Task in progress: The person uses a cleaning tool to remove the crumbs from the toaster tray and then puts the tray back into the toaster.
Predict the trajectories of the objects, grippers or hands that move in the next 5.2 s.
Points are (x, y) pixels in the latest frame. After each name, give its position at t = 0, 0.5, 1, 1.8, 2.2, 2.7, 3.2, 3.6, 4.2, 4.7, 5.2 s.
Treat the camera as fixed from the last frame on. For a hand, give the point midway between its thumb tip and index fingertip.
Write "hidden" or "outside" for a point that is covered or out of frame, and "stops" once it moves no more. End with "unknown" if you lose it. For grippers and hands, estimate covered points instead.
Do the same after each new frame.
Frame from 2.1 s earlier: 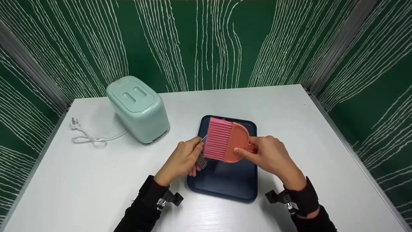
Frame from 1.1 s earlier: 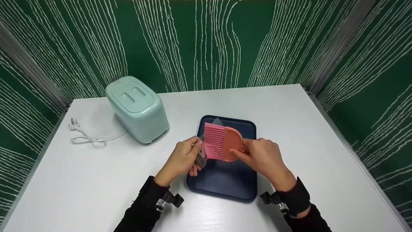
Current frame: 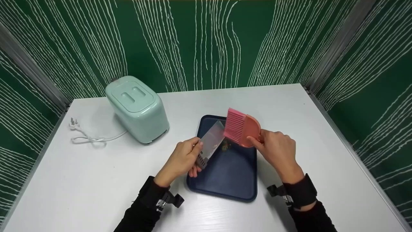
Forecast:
orange brush with pink bristles: (247, 130) (246, 127) (233, 140) (236, 138) (243, 135) (252, 129) (253, 120) (248, 134) (230, 155) (231, 154) (236, 151)
metal toaster crumb tray: (211, 142) (210, 143) (202, 149) (207, 145) (211, 143) (213, 141) stops
right hand: (264, 141) (263, 140) (250, 149) (255, 148) (262, 144) (269, 140) (271, 129) (257, 139) (241, 153) (243, 150) (248, 147)

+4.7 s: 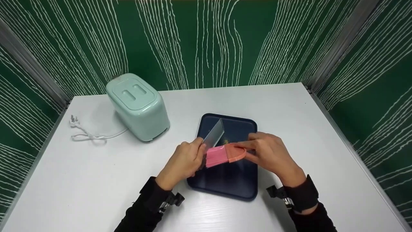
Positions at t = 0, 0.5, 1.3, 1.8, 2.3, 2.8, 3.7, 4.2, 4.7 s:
orange brush with pink bristles: (232, 153) (237, 150) (251, 142) (245, 142) (248, 141) (248, 137) (249, 139) (251, 138) (244, 152)
right hand: (244, 149) (249, 146) (263, 140) (258, 140) (260, 138) (262, 134) (268, 140) (267, 146) (261, 158)

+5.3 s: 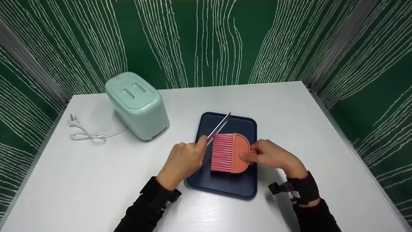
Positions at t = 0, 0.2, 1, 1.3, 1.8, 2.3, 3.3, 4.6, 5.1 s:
orange brush with pink bristles: (236, 153) (238, 150) (242, 143) (242, 143) (242, 142) (242, 142) (242, 143) (245, 138) (241, 143)
right hand: (256, 159) (257, 156) (259, 151) (259, 150) (258, 150) (259, 150) (258, 150) (261, 147) (258, 151)

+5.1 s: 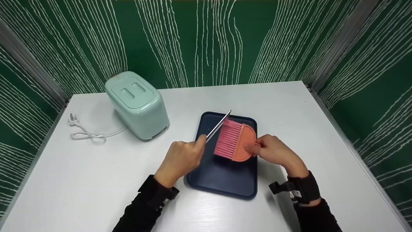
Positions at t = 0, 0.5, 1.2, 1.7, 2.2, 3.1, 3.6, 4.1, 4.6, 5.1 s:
orange brush with pink bristles: (241, 142) (232, 157) (233, 157) (240, 142) (245, 137) stops
right hand: (258, 150) (252, 163) (252, 162) (257, 150) (259, 145) stops

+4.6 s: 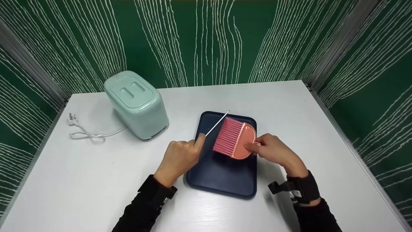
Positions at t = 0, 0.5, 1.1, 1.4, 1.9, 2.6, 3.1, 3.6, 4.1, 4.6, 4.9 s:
orange brush with pink bristles: (241, 140) (242, 138) (241, 143) (246, 137) (256, 128) (276, 122) (285, 127) (287, 131) stops
metal toaster crumb tray: (216, 125) (219, 127) (219, 126) (214, 126) (212, 125) (209, 125) (208, 124) stops
right hand: (257, 148) (257, 145) (258, 151) (262, 145) (269, 134) (288, 130) (298, 136) (302, 138) (301, 136) (292, 123) (269, 122)

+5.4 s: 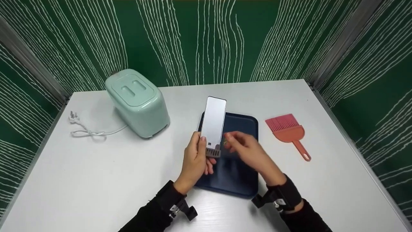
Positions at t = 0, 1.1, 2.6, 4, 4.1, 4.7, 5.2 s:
metal toaster crumb tray: (214, 125) (217, 129) (182, 145) (168, 144) (168, 144) (166, 141) (165, 140)
left hand: (216, 138) (223, 143) (165, 111) (151, 107) stops
right hand: (234, 135) (223, 144) (195, 154) (181, 148) (181, 147) (178, 144) (179, 140)

